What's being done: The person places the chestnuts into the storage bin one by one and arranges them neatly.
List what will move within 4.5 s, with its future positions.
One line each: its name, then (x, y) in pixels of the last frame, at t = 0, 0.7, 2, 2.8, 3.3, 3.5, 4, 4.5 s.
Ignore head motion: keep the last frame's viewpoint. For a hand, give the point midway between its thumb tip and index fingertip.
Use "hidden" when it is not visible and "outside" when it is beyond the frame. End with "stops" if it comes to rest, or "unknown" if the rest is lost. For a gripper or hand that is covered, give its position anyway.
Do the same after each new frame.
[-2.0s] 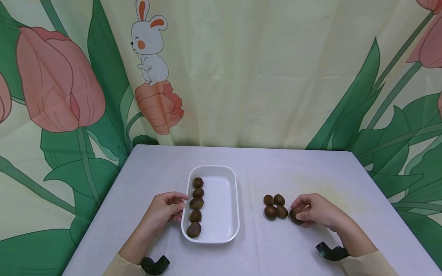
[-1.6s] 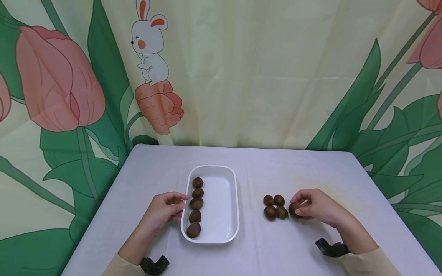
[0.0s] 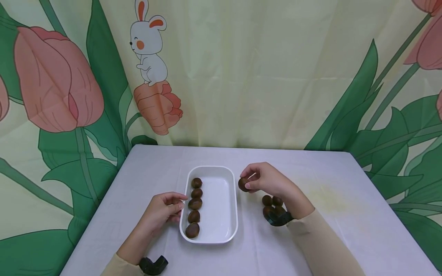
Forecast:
brown chestnut: (244, 184) (227, 180) (209, 181) stops
right hand: (246, 184) (228, 179) (209, 181) (209, 183) (208, 182) (209, 181) (210, 179) (213, 178)

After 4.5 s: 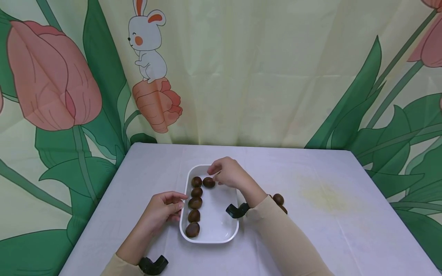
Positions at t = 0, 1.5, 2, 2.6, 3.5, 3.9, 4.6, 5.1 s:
brown chestnut: (278, 199) (278, 199) (278, 199) (279, 199) (276, 193) (272, 188) (246, 184) (230, 181)
right hand: (214, 177) (255, 182) (272, 189) (283, 199) (279, 195) (274, 190) (249, 183) (232, 182)

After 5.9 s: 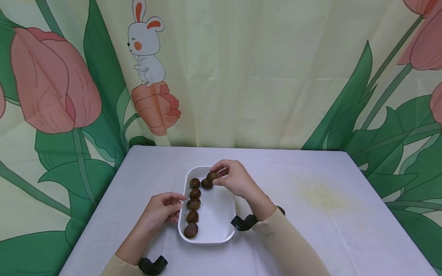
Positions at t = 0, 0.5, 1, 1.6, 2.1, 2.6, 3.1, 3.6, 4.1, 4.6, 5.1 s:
brown chestnut: (212, 177) (207, 181) (206, 187) (206, 191) stops
right hand: (214, 178) (208, 180) (206, 188) (207, 192) (208, 194) (206, 194) (206, 191) (209, 187) (218, 185) (233, 186) (253, 191)

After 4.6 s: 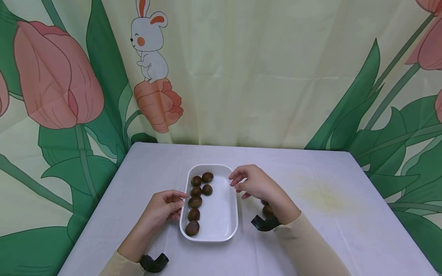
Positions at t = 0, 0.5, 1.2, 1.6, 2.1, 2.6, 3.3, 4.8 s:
brown chestnut: (264, 202) (264, 202) (264, 202) (266, 199) (265, 200) (262, 195) (247, 192) (212, 195)
right hand: (236, 185) (255, 190) (269, 196) (271, 198) (268, 199) (265, 195) (250, 192) (214, 196)

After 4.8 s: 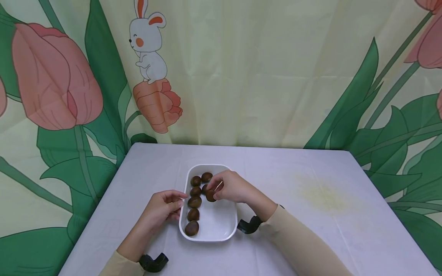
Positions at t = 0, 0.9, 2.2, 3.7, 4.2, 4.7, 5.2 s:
right hand: (213, 196) (208, 195) (209, 196) (227, 187) (243, 190) (261, 194) (278, 198)

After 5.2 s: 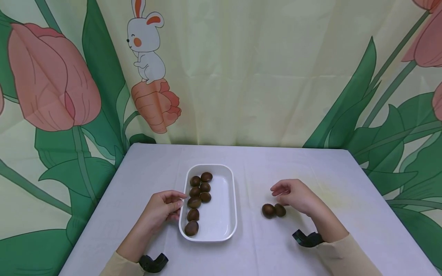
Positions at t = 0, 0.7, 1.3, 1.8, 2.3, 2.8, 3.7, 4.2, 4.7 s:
brown chestnut: (280, 210) (279, 212) (281, 214) (280, 209) (274, 203) (260, 200) (230, 191) (215, 191) (205, 195)
right hand: (277, 197) (282, 211) (283, 215) (282, 210) (277, 205) (262, 201) (232, 190) (217, 191) (208, 195)

